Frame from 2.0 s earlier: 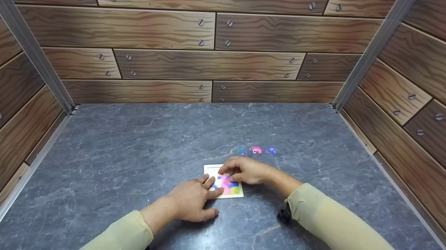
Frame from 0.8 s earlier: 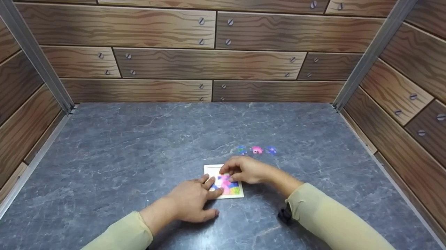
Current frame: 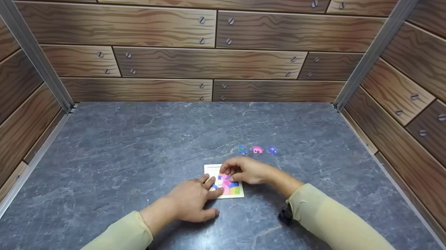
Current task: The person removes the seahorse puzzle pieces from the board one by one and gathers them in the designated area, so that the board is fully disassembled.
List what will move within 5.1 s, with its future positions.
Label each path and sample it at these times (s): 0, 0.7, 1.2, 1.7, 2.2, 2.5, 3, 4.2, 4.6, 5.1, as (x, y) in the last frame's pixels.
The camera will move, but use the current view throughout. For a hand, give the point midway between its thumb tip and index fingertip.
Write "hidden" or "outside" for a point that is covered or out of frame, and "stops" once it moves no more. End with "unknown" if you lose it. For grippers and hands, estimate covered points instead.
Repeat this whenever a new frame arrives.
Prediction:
pink seahorse body puzzle piece: (225, 180) (224, 179) (225, 179) (224, 178) (224, 179) (224, 178) (223, 175) (251, 160) (259, 160) (260, 163)
right hand: (232, 179) (232, 178) (233, 179) (231, 181) (230, 181) (230, 180) (230, 176) (259, 161) (267, 163) (268, 165)

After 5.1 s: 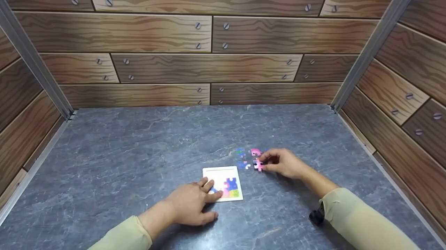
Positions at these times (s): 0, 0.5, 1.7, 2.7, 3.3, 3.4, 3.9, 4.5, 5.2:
right hand: (266, 168) (266, 168) (266, 167) (266, 166) (251, 170) (246, 171) (235, 181) (235, 187) (235, 187)

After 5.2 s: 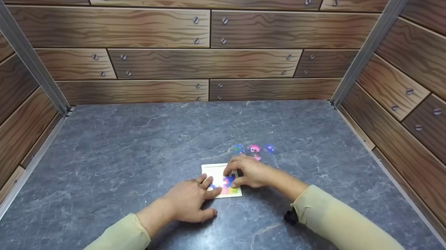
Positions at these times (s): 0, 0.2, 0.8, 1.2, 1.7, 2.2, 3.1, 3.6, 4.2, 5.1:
dark blue puzzle piece with pink tab: (230, 181) (230, 181) (230, 180) (230, 180) (230, 180) (230, 180) (231, 179) (233, 176) (252, 158) (269, 153)
right hand: (234, 183) (234, 183) (234, 183) (234, 183) (234, 182) (234, 182) (237, 181) (240, 177) (257, 160) (274, 156)

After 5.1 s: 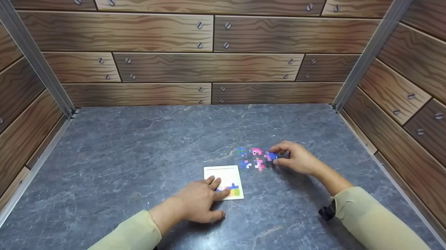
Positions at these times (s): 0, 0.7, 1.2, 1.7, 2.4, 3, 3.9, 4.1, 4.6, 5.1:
right hand: (276, 159) (279, 163) (280, 165) (279, 166) (279, 167) (279, 167) (279, 163) (276, 163) (255, 168) (230, 177)

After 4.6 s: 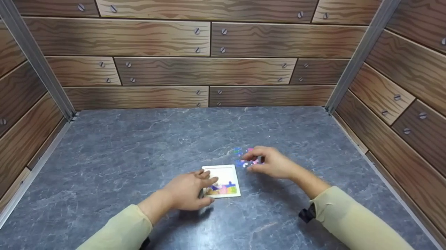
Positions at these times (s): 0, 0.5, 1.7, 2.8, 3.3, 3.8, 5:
left hand: (223, 189) (214, 186) stops
right hand: (251, 167) (227, 176) (220, 188) stops

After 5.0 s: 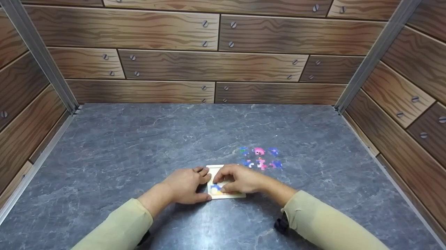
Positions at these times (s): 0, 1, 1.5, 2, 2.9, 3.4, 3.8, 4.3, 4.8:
yellow and blue corner puzzle piece: (216, 190) (216, 189) (216, 189) (216, 189) (216, 187) (233, 176) (245, 175) (250, 179) (250, 180)
right hand: (225, 189) (226, 189) (226, 189) (224, 190) (224, 188) (239, 176) (250, 177) (256, 181) (256, 182)

